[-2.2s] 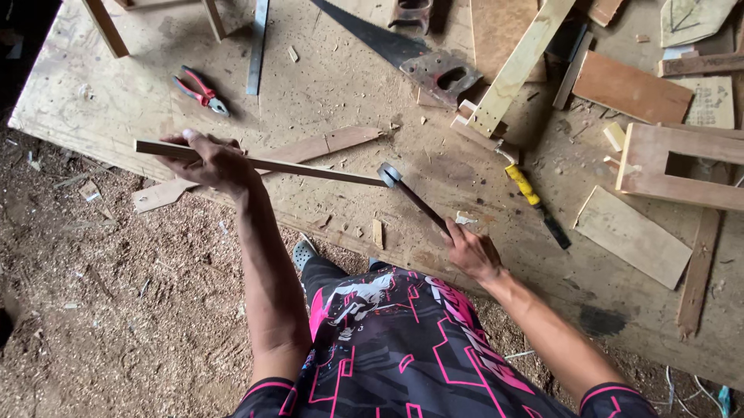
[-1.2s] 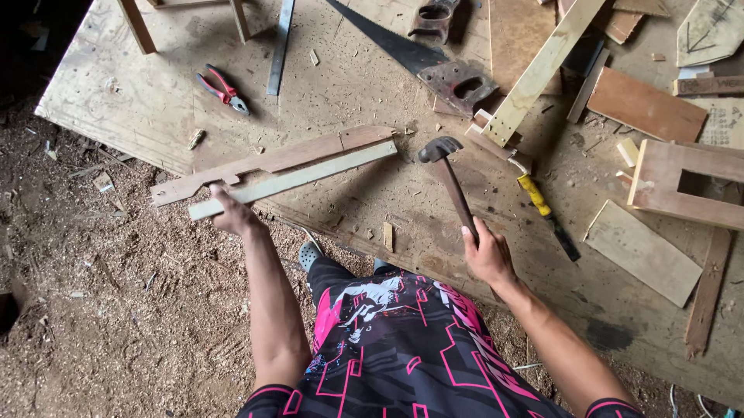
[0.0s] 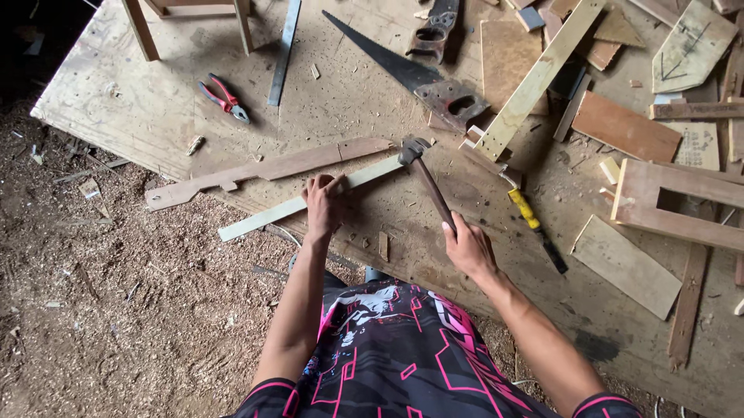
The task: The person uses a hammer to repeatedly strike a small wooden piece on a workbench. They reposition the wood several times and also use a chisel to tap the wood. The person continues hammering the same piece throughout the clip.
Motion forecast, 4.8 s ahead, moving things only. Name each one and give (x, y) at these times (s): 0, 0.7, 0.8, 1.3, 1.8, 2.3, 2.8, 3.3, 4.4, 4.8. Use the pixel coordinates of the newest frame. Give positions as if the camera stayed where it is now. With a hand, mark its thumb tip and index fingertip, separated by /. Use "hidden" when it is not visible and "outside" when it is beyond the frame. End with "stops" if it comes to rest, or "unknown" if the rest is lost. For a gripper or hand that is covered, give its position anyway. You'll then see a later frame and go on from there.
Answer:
claw hammer with wooden handle: (436, 195) (424, 205) (428, 195) (431, 194) (426, 204) (456, 177) (432, 186) (423, 202) (429, 199) (453, 188)
right hand: (444, 221)/(448, 210) (433, 234)/(437, 223) (435, 225)/(439, 214) (437, 222)/(441, 216) (431, 226)/(437, 218) (445, 211)/(452, 208) (434, 217)/(438, 219) (427, 227)/(435, 223) (432, 228)/(434, 233) (437, 217)/(445, 218)

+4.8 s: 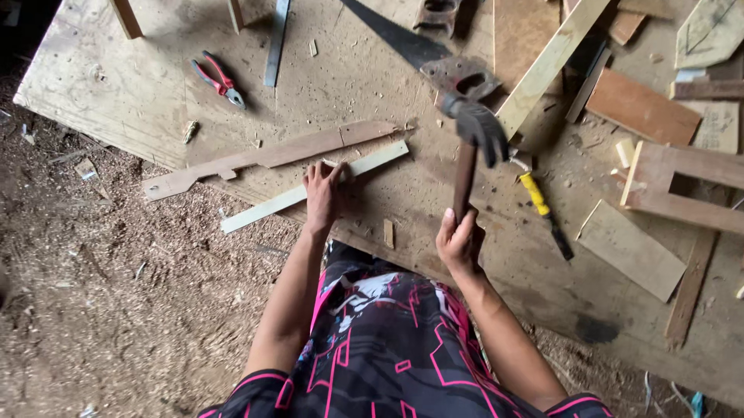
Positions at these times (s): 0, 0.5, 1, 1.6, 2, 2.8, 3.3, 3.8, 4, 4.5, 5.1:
claw hammer with wooden handle: (464, 180) (420, 202) (438, 193) (450, 156) (404, 140) (400, 119) (368, 129) (369, 124) (377, 134) (385, 138) (401, 188)
pale straight wooden strip: (315, 187) (316, 189) (317, 190) (315, 193) (314, 192) (313, 195) (307, 196) (303, 195) (303, 198) (313, 192) (322, 177)
left hand: (342, 181)/(343, 163) (353, 182)/(345, 162) (352, 186)/(344, 167) (353, 186)/(343, 168) (351, 185)/(342, 169) (347, 191)/(339, 166) (348, 188)/(338, 176) (345, 189)/(340, 167) (347, 181)/(340, 170) (320, 207)/(304, 185) (323, 198)/(312, 168)
right hand: (448, 211)/(455, 211) (422, 234)/(431, 236) (459, 252)/(446, 223) (485, 129)/(478, 133) (379, 40)/(381, 67) (390, 15)/(391, 48) (332, 31)/(339, 62) (384, 25)/(375, 58) (404, 72)/(393, 94) (418, 82)/(408, 106) (461, 196)/(449, 201)

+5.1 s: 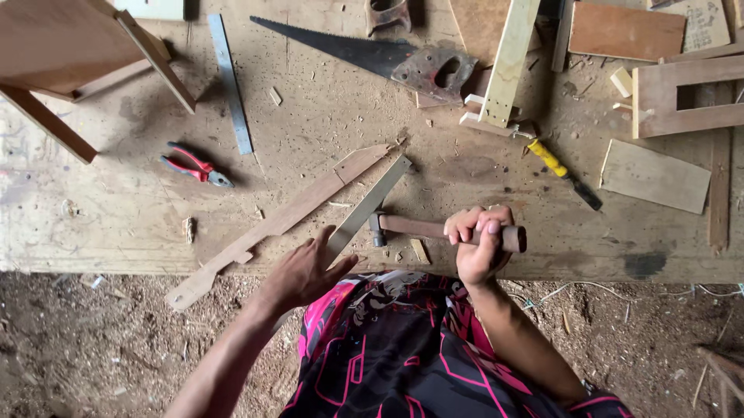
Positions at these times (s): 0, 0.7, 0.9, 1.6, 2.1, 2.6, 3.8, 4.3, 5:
claw hammer with wooden handle: (430, 229) (432, 222) (442, 218) (475, 206) (482, 223) (463, 228) (455, 216) (407, 241) (442, 226)
pale straight wooden strip: (343, 236) (393, 169) (378, 188) (344, 220) (344, 235) (343, 233) (337, 237) stops
left hand: (356, 260)/(328, 226) (372, 138)/(407, 156) (378, 186)/(379, 174) (342, 247)/(333, 257) (338, 264)/(324, 242) (342, 250)/(343, 227) (323, 253)/(337, 225) (322, 256)/(338, 225) (328, 259)/(336, 225)
right hand: (496, 221)/(482, 224) (476, 209)/(468, 215) (489, 204)/(473, 204) (563, 204)/(554, 211) (528, 271)/(516, 258) (469, 234)/(461, 251) (457, 236)/(455, 243) (419, 260)/(421, 266) (447, 241)/(446, 247)

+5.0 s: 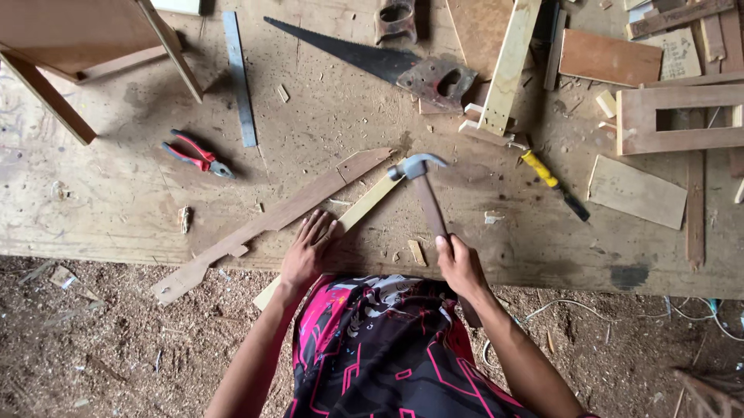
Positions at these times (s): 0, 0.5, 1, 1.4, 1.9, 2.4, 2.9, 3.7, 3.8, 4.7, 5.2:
claw hammer with wooden handle: (437, 225) (425, 220) (429, 215) (447, 208) (448, 205) (448, 207) (453, 229) (465, 234) (465, 234) (465, 234) (470, 222)
pale straight wooden strip: (332, 233) (332, 230) (332, 232) (332, 231) (332, 230) (335, 232) (346, 228) (361, 210) stops
yellow-handled chisel: (556, 185) (556, 185) (556, 185) (556, 185) (556, 185) (556, 185) (556, 185) (555, 187) (552, 185) (570, 168) (568, 178)
left hand: (324, 252)/(335, 218) (323, 251)/(331, 216) (324, 248)/(333, 218) (324, 246)/(335, 218) (327, 244)/(334, 216) (322, 245)/(339, 216) (345, 239)/(352, 214) (415, 225)/(409, 210) (420, 223)/(412, 212) (512, 165)/(506, 157) (517, 172)/(503, 175)
right hand: (442, 240)/(440, 247) (432, 236)/(434, 239) (435, 230)/(441, 229) (446, 225)/(452, 225) (446, 225)/(450, 227) (449, 224)/(456, 227) (452, 231)/(451, 249) (502, 178)/(520, 159) (502, 171)/(512, 160) (510, 180)/(507, 168) (483, 215)/(493, 200)

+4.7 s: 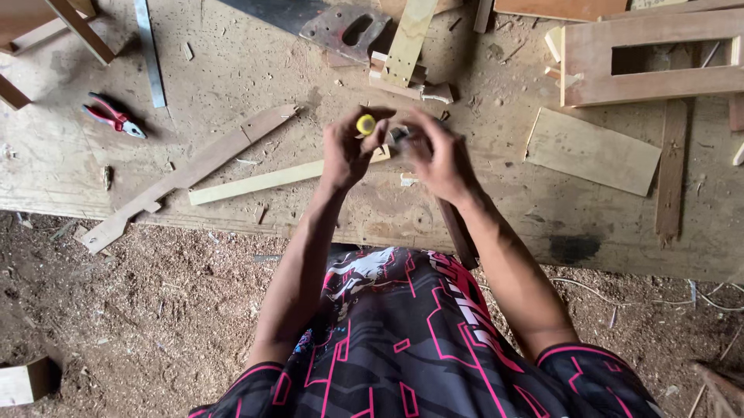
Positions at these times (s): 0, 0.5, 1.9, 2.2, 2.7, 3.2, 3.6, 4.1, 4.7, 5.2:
claw hammer with wooden handle: (442, 206) (438, 187) (487, 143) (495, 152) (493, 164) (490, 168) (484, 162) (480, 173) (489, 170) (468, 199)
yellow-handled chisel: (369, 129) (379, 141) (387, 146) (386, 148) (386, 149) (383, 150) (389, 150) (389, 151) (353, 151) (315, 142)
left hand: (387, 124)/(387, 114) (399, 132)/(393, 136) (408, 149)/(399, 146) (408, 151)/(398, 145) (406, 151)/(396, 149) (405, 156)/(396, 149) (410, 160)/(398, 148) (404, 150)/(401, 147) (364, 138)/(364, 143) (279, 124)/(296, 129)
right hand: (409, 141)/(405, 127) (425, 181)/(441, 161) (466, 151)/(470, 132) (475, 153)/(481, 131) (452, 162)/(460, 133) (452, 164)/(461, 144) (455, 162)/(463, 141) (452, 176)/(462, 156) (476, 175)/(490, 161) (448, 191)/(462, 192)

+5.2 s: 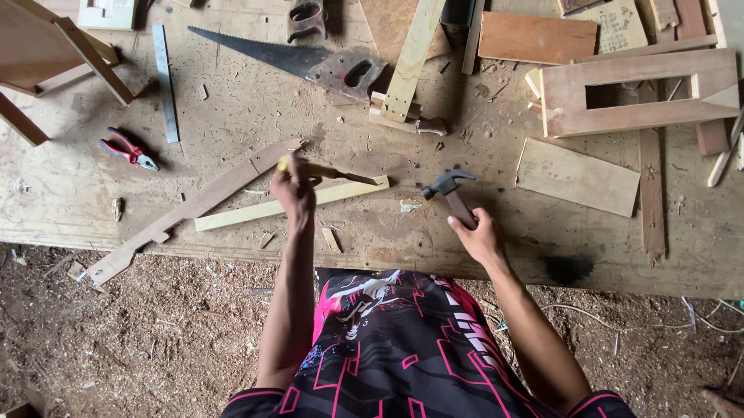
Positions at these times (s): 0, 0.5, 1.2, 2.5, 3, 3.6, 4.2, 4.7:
claw hammer with wooden handle: (470, 225) (459, 229) (494, 235) stops
pale straight wooden strip: (292, 203) (292, 203) (295, 210) (375, 186) (396, 182) (396, 182) (396, 182) (400, 174)
yellow-handled chisel: (325, 172) (320, 144) (315, 154) stops
left hand: (293, 156)/(308, 160) (290, 162)/(307, 170) (307, 194)/(311, 192) (409, 181)/(408, 162) (429, 92)/(426, 96) (428, 109)/(422, 108) (294, 229)/(294, 230) (274, 226)/(274, 225)
right hand: (450, 217)/(464, 218) (441, 217)/(455, 200) (445, 216)/(457, 201) (468, 219)/(477, 204) (481, 218)/(495, 204) (485, 207)/(498, 194) (444, 198)/(459, 180) (327, 210)/(317, 187)

